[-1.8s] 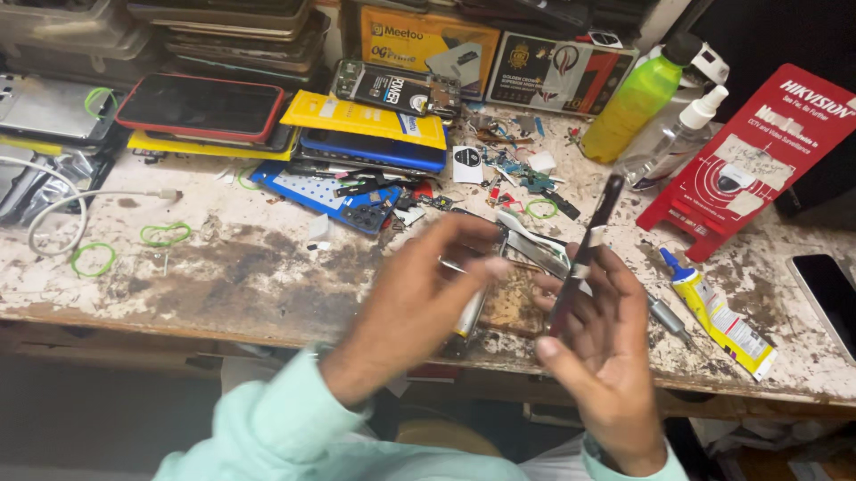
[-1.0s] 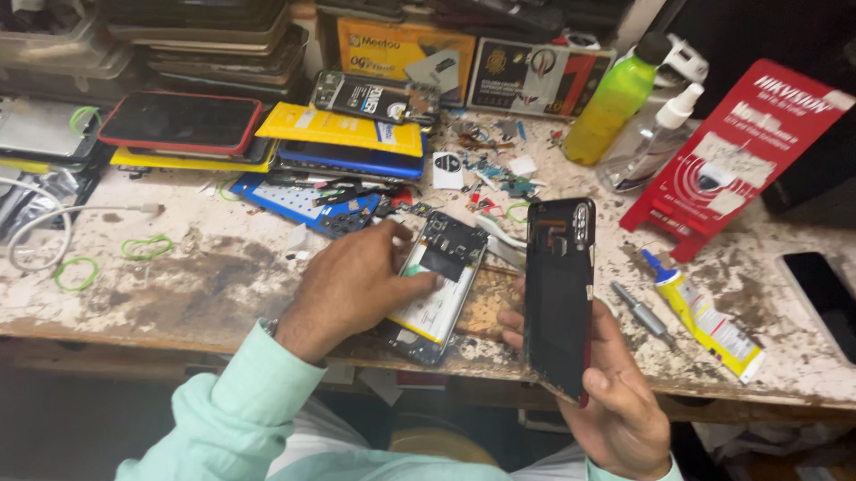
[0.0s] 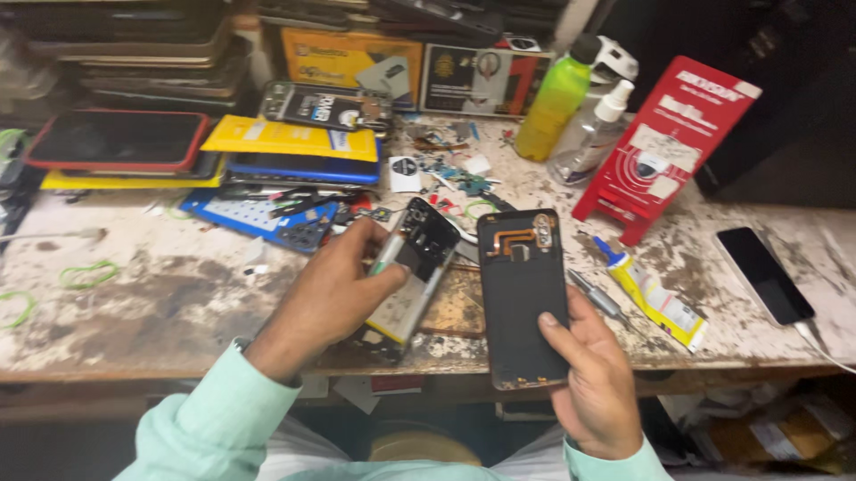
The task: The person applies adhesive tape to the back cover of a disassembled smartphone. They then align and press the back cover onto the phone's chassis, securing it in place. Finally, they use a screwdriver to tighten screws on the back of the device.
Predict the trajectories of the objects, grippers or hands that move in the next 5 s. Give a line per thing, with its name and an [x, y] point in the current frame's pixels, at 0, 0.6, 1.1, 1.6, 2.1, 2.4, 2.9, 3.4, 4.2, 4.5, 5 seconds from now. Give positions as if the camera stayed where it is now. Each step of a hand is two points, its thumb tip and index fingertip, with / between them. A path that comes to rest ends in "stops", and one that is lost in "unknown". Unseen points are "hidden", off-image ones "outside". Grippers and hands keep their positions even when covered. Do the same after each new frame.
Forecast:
open phone chassis with white battery: [408, 278] [353, 297] [364, 310] [382, 331] [396, 327] [396, 337] [363, 337] [301, 357] [294, 330] [267, 338] [257, 344]
black and red phone back cover: [523, 298] [495, 300] [483, 285] [463, 284] [461, 240] [481, 264] [465, 262] [448, 258] [368, 272] [366, 276] [369, 280]
left hand: [405, 274]/[389, 250] [355, 282]/[348, 253] [366, 300]/[365, 261] [388, 311]/[395, 285] [406, 334]/[408, 289] [402, 372]/[420, 284] [373, 320]/[382, 262] [323, 325]/[373, 265] [354, 337]/[348, 284] [340, 342]/[319, 272] [336, 347]/[311, 271]
right hand: [548, 317]/[537, 278] [512, 321]/[541, 244] [497, 288]/[497, 248] [470, 293]/[461, 255] [450, 282]/[442, 266] [457, 324]/[457, 290] [467, 273]/[473, 260] [456, 249]/[459, 234] [356, 290]/[361, 274] [351, 300]/[351, 281] [348, 301]/[359, 287]

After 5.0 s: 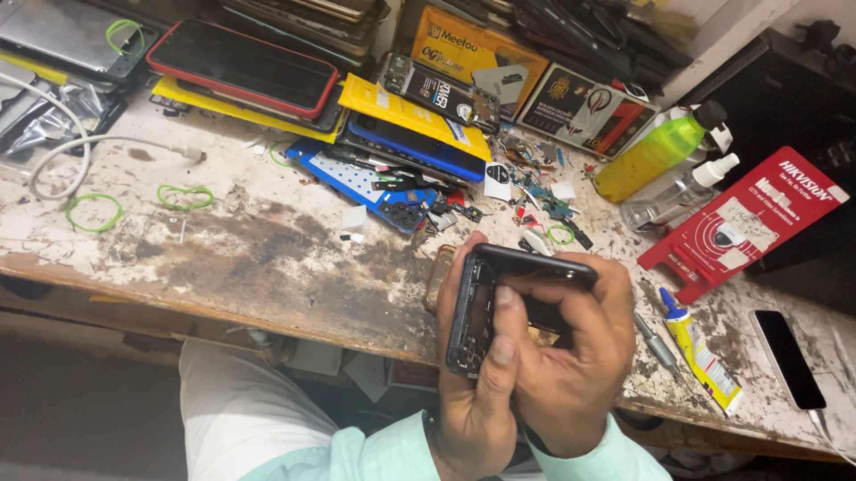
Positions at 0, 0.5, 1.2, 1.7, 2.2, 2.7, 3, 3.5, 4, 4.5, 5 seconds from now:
open phone chassis with white battery: [472, 318] [481, 323] [478, 319] [485, 326] [485, 331] [477, 322] [480, 323] [468, 320] [476, 319] [481, 323] [490, 330]
black and red phone back cover: [534, 278] [537, 281] [551, 277] [551, 282] [545, 285] [551, 279] [552, 282] [550, 286] [549, 271] [551, 279] [555, 283]
left hand: [499, 336]/[463, 253] [508, 355]/[465, 257] [495, 354]/[470, 252] [507, 369]/[473, 255] [510, 367]/[468, 263] [497, 358]/[468, 257] [500, 359]/[469, 259] [472, 348]/[448, 254] [483, 351]/[461, 257] [492, 359]/[469, 260] [511, 368]/[475, 263]
right hand: [503, 293]/[521, 282] [506, 301]/[514, 283] [515, 298]/[518, 284] [513, 307]/[521, 283] [509, 322]/[512, 289] [509, 310]/[515, 286] [511, 307]/[517, 282] [510, 304]/[523, 282] [517, 290]/[526, 274] [513, 302]/[521, 287] [515, 309]/[524, 289]

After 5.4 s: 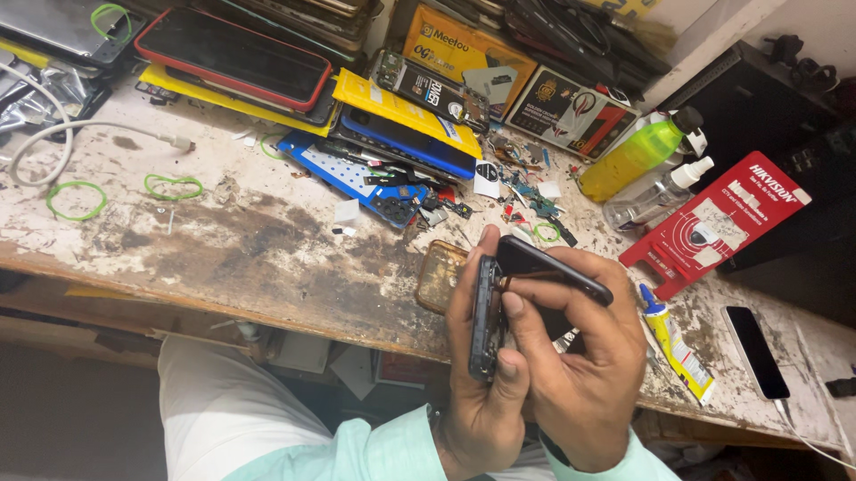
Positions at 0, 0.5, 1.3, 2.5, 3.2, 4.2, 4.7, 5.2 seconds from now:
open phone chassis with white battery: [486, 321] [490, 327] [479, 325] [485, 327] [489, 333] [484, 310] [473, 294] [468, 309]
black and red phone back cover: [552, 275] [557, 280] [557, 281] [566, 283] [569, 286] [548, 272] [506, 251] [486, 279]
left hand: [506, 359]/[471, 255] [509, 364]/[471, 258] [501, 364]/[465, 254] [505, 369]/[469, 258] [511, 380]/[470, 262] [505, 346]/[469, 245] [476, 289]/[479, 237] [435, 258]/[466, 230]
right hand: [511, 303]/[520, 284] [511, 305]/[524, 288] [508, 304]/[520, 289] [517, 302]/[529, 284] [520, 305]/[532, 287] [518, 315]/[514, 278] [518, 286]/[513, 275] [486, 321]/[492, 235]

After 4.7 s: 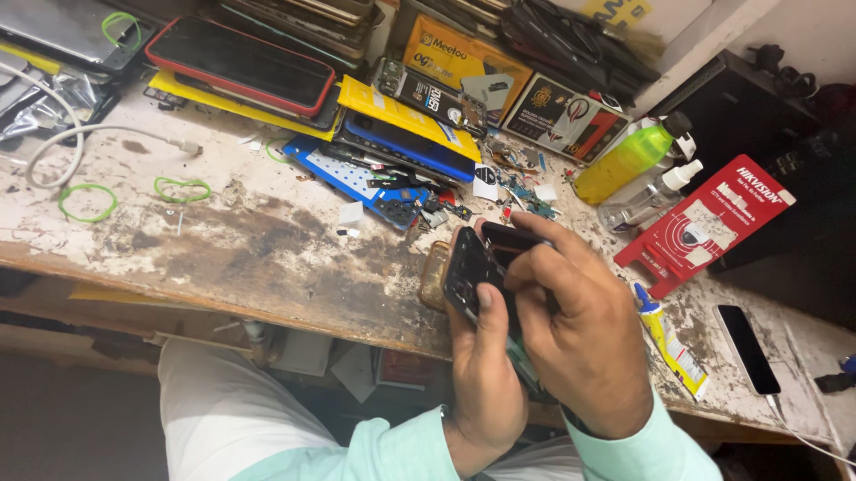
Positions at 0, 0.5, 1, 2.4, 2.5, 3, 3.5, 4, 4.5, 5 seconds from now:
open phone chassis with white battery: [479, 297] [473, 311] [472, 315] [491, 297] [493, 298] [468, 268] [485, 250] [484, 272] [475, 294] [498, 324]
black and red phone back cover: [511, 254] [491, 282] [501, 294] [498, 293] [499, 292] [452, 283] [470, 264] [458, 268] [454, 299] [465, 333]
left hand: [482, 291]/[483, 241] [441, 262]/[470, 235] [425, 248]/[477, 227] [482, 228]/[505, 208] [492, 228]/[498, 211] [468, 256]/[426, 221] [485, 258]/[444, 214] [494, 267]/[448, 203] [498, 307]/[443, 226] [511, 362]/[454, 252]
right hand: [523, 288]/[518, 277] [492, 322]/[497, 239] [525, 369]/[539, 282] [525, 367]/[531, 302] [518, 367]/[532, 303] [463, 384]/[501, 317] [472, 354]/[522, 307] [501, 362]/[514, 321] [493, 374]/[504, 343] [506, 299]/[507, 253]

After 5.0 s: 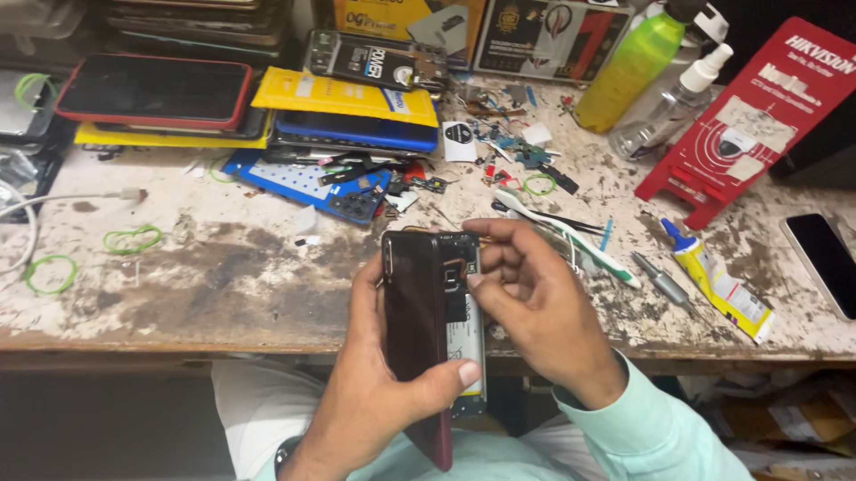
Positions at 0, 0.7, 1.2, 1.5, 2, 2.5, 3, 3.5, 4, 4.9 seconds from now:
open phone chassis with white battery: [461, 321] [383, 300] [353, 268] [354, 271] [355, 272] [403, 291] [369, 296] [370, 286] [361, 284] [388, 290]
black and red phone back cover: [416, 342] [343, 313] [305, 275] [301, 276] [303, 277] [359, 300] [327, 304] [326, 298] [302, 274] [345, 291]
left hand: [466, 370]/[399, 248] [368, 326]/[332, 241] [333, 279]/[313, 217] [334, 279]/[312, 216] [338, 281]/[314, 214] [393, 310]/[343, 223] [349, 309]/[323, 227] [348, 305]/[323, 219] [343, 318]/[297, 233] [380, 321]/[349, 229]
right hand: [474, 286]/[469, 232] [604, 246]/[602, 201] [625, 291]/[625, 275] [613, 295]/[609, 278] [599, 299]/[593, 283] [605, 290]/[611, 282] [613, 281]/[619, 268] [618, 281]/[623, 268] [636, 286]/[643, 286] [637, 267]/[638, 262]

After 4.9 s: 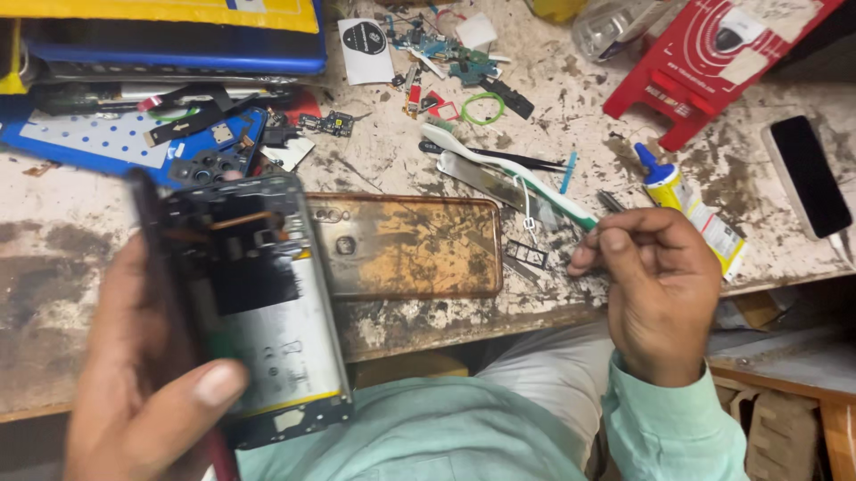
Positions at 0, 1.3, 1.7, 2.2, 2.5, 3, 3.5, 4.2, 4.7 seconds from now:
open phone chassis with white battery: [261, 310] [320, 346] [314, 352] [318, 343] [318, 344] [311, 385] [336, 380] [332, 393] [324, 391]
black and red phone back cover: [181, 327] [254, 366] [259, 374] [260, 365] [260, 366] [277, 368] [299, 347] stops
left hand: [241, 373]/[185, 214] [302, 395]/[224, 219] [307, 408]/[221, 221] [311, 399]/[218, 216] [311, 399]/[218, 219] [326, 413]/[218, 209] [347, 382]/[225, 197] [341, 387]/[229, 199] [339, 396]/[228, 201]
right hand: [612, 231]/[613, 224] [581, 277]/[585, 252] [477, 289]/[473, 269] [469, 269]/[459, 247] [463, 270]/[458, 251] [383, 282]/[372, 263] [381, 277]/[380, 261] stops

